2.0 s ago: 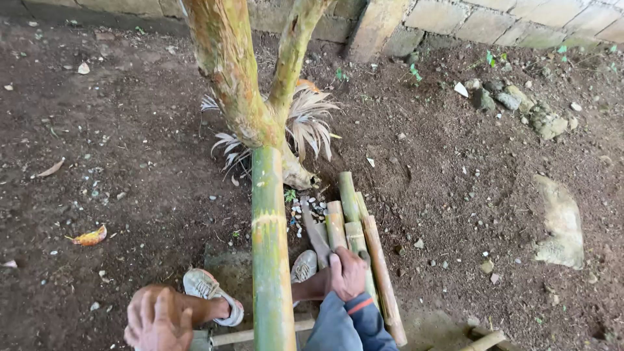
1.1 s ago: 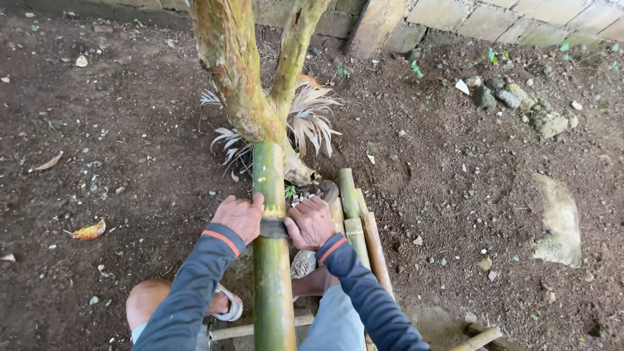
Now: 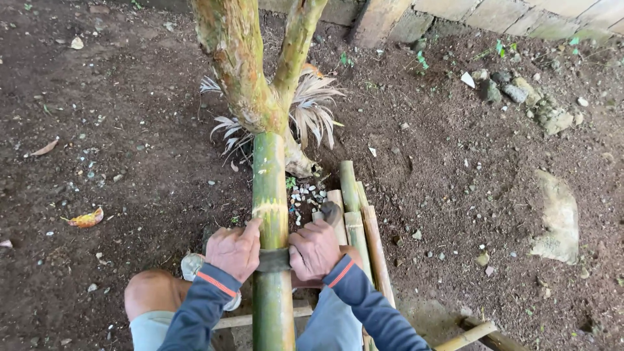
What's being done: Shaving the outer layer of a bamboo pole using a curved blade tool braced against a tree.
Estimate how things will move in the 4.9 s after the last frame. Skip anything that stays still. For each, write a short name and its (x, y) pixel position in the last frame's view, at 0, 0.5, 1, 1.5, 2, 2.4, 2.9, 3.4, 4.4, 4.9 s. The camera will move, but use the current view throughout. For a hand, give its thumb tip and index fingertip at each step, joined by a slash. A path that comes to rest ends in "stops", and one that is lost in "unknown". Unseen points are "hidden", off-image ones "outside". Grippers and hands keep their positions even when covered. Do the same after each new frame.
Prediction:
curved blade knife: (275, 259) (271, 201) (266, 192) (268, 155) (267, 142) (265, 150) (267, 197) (262, 199) (265, 184) (262, 192)
left hand: (257, 237)/(260, 222) (251, 176)/(255, 162) (236, 166)/(239, 153) (231, 133)/(226, 116) (228, 117)/(213, 87) (221, 119)/(222, 127) (214, 167)/(220, 171) (202, 174)/(216, 186) (208, 166)/(218, 172) (201, 170)/(215, 181)
right hand: (292, 251)/(298, 248) (288, 190)/(294, 194) (285, 185)/(292, 183) (285, 145)/(291, 150) (283, 136)/(287, 139) (280, 139)/(287, 141) (317, 163)/(315, 163) (307, 162)/(306, 164) (309, 146)/(310, 147) (308, 154)/(309, 155)

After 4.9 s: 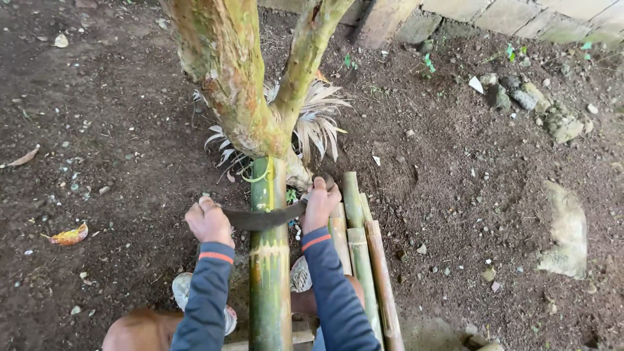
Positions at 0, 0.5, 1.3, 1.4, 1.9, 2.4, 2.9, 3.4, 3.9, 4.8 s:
curved blade knife: (267, 220) (269, 185) (267, 224) (266, 235) (267, 209) (268, 197) (268, 215) (270, 163) (273, 232) (275, 159)
left hand: (202, 196)/(217, 207) (209, 163)/(218, 171) (205, 204)/(218, 211) (205, 216)/(219, 225) (210, 190)/(220, 198) (211, 178)/(222, 187) (212, 199)/(221, 201) (215, 147)/(219, 155) (217, 204)/(226, 216) (218, 139)/(220, 146)
right hand: (318, 179)/(319, 181) (319, 148)/(320, 151) (317, 174)/(318, 177) (319, 184)/(319, 187) (320, 169)/(320, 173) (320, 152)/(319, 154) (317, 162)/(318, 161) (321, 133)/(324, 138) (325, 196)/(322, 196) (319, 133)/(316, 137)

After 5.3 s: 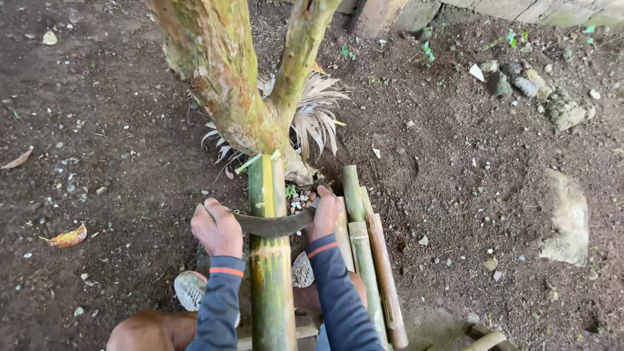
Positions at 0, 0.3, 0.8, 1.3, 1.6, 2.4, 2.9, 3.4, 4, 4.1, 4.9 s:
curved blade knife: (272, 226) (272, 206) (265, 160) (270, 173) (265, 169) (267, 183) (271, 222) (272, 180) (268, 213) (269, 224) (267, 157)
left hand: (209, 202)/(220, 212) (209, 177)/(219, 188) (205, 137)/(211, 146) (286, 211)/(249, 180) (280, 205)/(264, 179) (247, 198)/(238, 186) (212, 207)/(228, 219) (215, 162)/(225, 173) (211, 197)/(229, 217) (212, 211)/(231, 230) (212, 143)/(227, 157)
right hand: (321, 187)/(318, 189) (319, 168)/(316, 168) (309, 116)/(304, 117) (315, 133)/(312, 135) (315, 133)/(314, 136) (318, 140)/(320, 142) (324, 175)/(320, 174) (319, 141)/(315, 143) (317, 163)/(316, 167) (319, 171)/(317, 173) (313, 122)/(309, 126)

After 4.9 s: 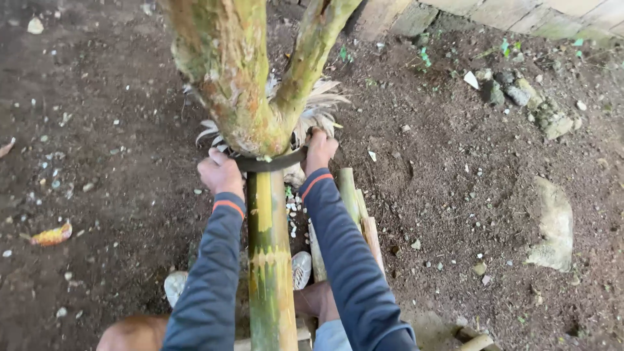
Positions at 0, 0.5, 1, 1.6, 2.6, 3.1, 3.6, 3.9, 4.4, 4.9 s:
curved blade knife: (267, 164) (269, 170) (267, 237) (270, 188) (267, 241) (269, 184) (269, 157) (265, 195) (265, 238) (273, 173)
left hand: (213, 147)/(226, 162) (215, 154)/(230, 170) (216, 220)/(227, 237) (216, 164)/(231, 184) (217, 223)/(229, 244) (218, 159)/(229, 179) (216, 133)/(225, 151) (214, 178)/(228, 194) (214, 218)/(224, 236) (223, 148)/(232, 168)
right hand: (316, 131)/(312, 135) (318, 132)/(315, 136) (323, 190)/(317, 191) (320, 147)/(314, 149) (319, 192)/(313, 189) (315, 150)/(309, 152) (314, 128)/(307, 129) (316, 156)/(311, 160) (317, 195)/(312, 198) (318, 145)/(309, 145)

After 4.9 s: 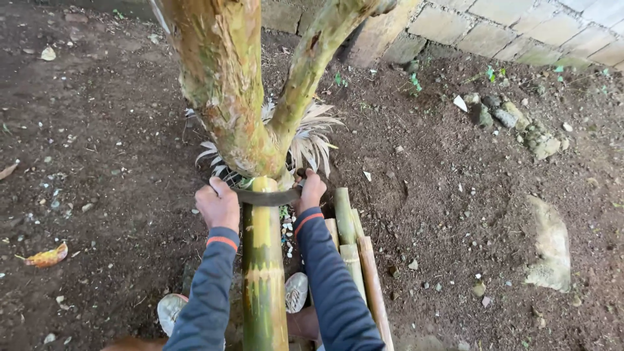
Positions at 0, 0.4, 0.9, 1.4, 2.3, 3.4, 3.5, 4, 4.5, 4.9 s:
curved blade knife: (265, 198) (263, 182) (261, 232) (261, 254) (260, 179) (260, 245) (261, 248) (257, 173) (253, 262) (254, 256)
long green bamboo pole: (263, 273) (263, 273) (263, 273) (263, 273) (263, 273) (263, 273) (263, 273) (263, 273) (257, 293) (257, 293)
left hand: (215, 176)/(224, 194) (214, 165)/(224, 174) (211, 214)/(222, 222) (211, 233)/(222, 252) (213, 157)/(221, 176) (207, 226)/(223, 242) (207, 227)/(221, 247) (202, 155)/(213, 172) (246, 308)/(256, 286) (267, 300)/(257, 275)
right hand: (309, 168)/(301, 169) (306, 153)/(302, 156) (306, 204)/(300, 211) (305, 223)/(302, 233) (295, 159)/(295, 163) (314, 209)/(308, 215) (311, 209)/(303, 218) (301, 149)/(299, 158) (305, 224)/(300, 234) (305, 223)/(299, 232)

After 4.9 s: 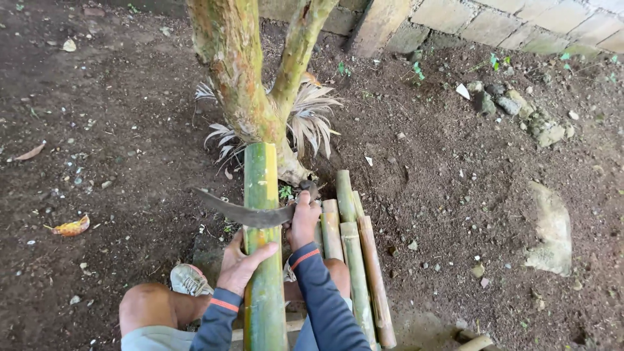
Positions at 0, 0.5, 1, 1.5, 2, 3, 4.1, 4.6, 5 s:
curved blade knife: (260, 218) (262, 216) (263, 198) (269, 154) (264, 213) (268, 157) (268, 149) (263, 196) (263, 216)
left hand: (273, 245)/(264, 229) (209, 198)/(221, 211) (209, 178)/(222, 190) (219, 132)/(230, 147) (210, 195)/(223, 206) (218, 139)/(225, 150) (217, 136)/(221, 144) (210, 184)/(221, 198) (213, 202)/(223, 215)
right hand: (308, 189)/(302, 198) (309, 181)/(305, 189) (307, 164)/(302, 173) (310, 130)/(306, 137) (313, 182)/(307, 192) (314, 133)/(309, 142) (313, 120)/(310, 128) (308, 159)/(305, 164) (313, 173)/(311, 179)

